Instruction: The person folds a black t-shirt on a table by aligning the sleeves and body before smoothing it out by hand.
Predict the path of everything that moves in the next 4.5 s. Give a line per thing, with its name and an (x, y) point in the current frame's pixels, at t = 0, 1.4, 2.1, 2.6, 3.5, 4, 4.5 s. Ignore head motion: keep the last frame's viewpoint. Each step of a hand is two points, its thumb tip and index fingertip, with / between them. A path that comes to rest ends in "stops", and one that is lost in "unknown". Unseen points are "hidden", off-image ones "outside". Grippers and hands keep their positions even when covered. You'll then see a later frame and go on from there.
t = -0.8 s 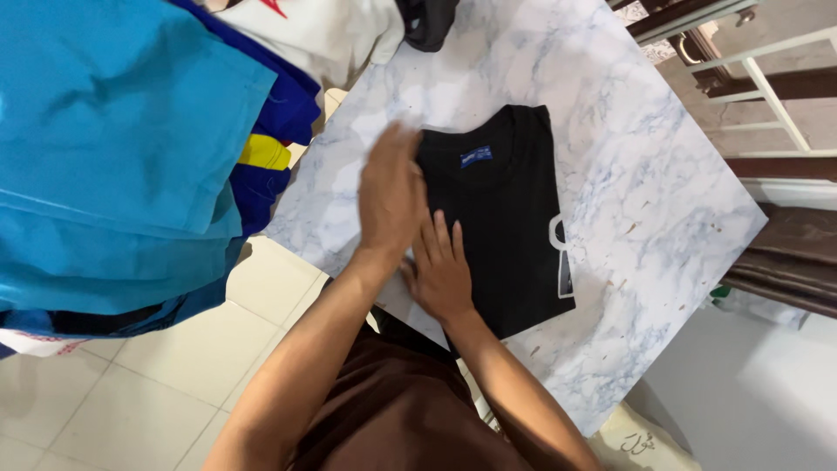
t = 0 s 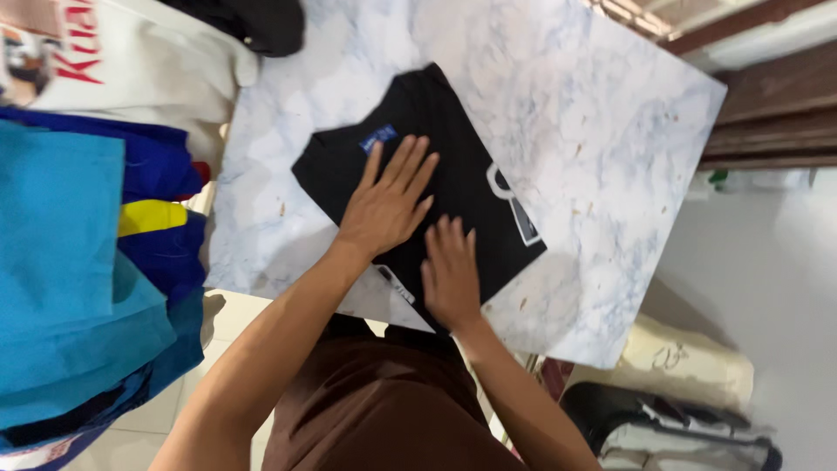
black t-shirt with blue neck label: (421, 207) (422, 193) (424, 188) (426, 188) (410, 190) (428, 200) (462, 224)
left hand: (429, 201)/(430, 154) (472, 131)/(478, 114) (470, 118)/(458, 96) (446, 79)/(436, 61) (366, 218)/(348, 209) (392, 204)/(362, 161) (423, 195)/(416, 145)
right hand: (425, 262)/(433, 230) (529, 233)/(543, 220) (537, 226)/(542, 228) (535, 229)/(541, 230) (466, 151)/(483, 156) (498, 186)/(510, 193) (510, 239)/(535, 229)

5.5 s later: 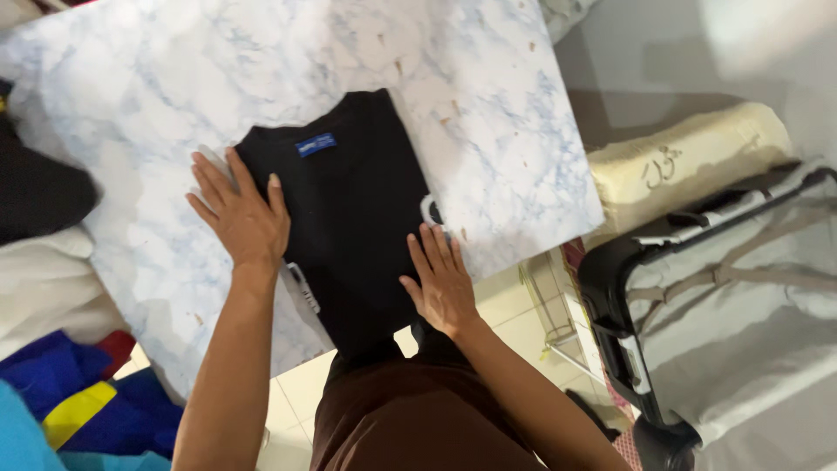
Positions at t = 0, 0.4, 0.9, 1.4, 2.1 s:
black t-shirt with blue neck label: (348, 222) (348, 222) (348, 222) (347, 226) (376, 240)
left hand: (278, 177)/(231, 146) (325, 153)/(288, 110) (381, 181)/(375, 137) (343, 144)/(303, 133) (375, 163)/(346, 156)
right hand: (400, 279)/(411, 235) (405, 312)/(423, 266) (373, 272)/(384, 228) (428, 307)/(458, 292) (423, 306)/(438, 284)

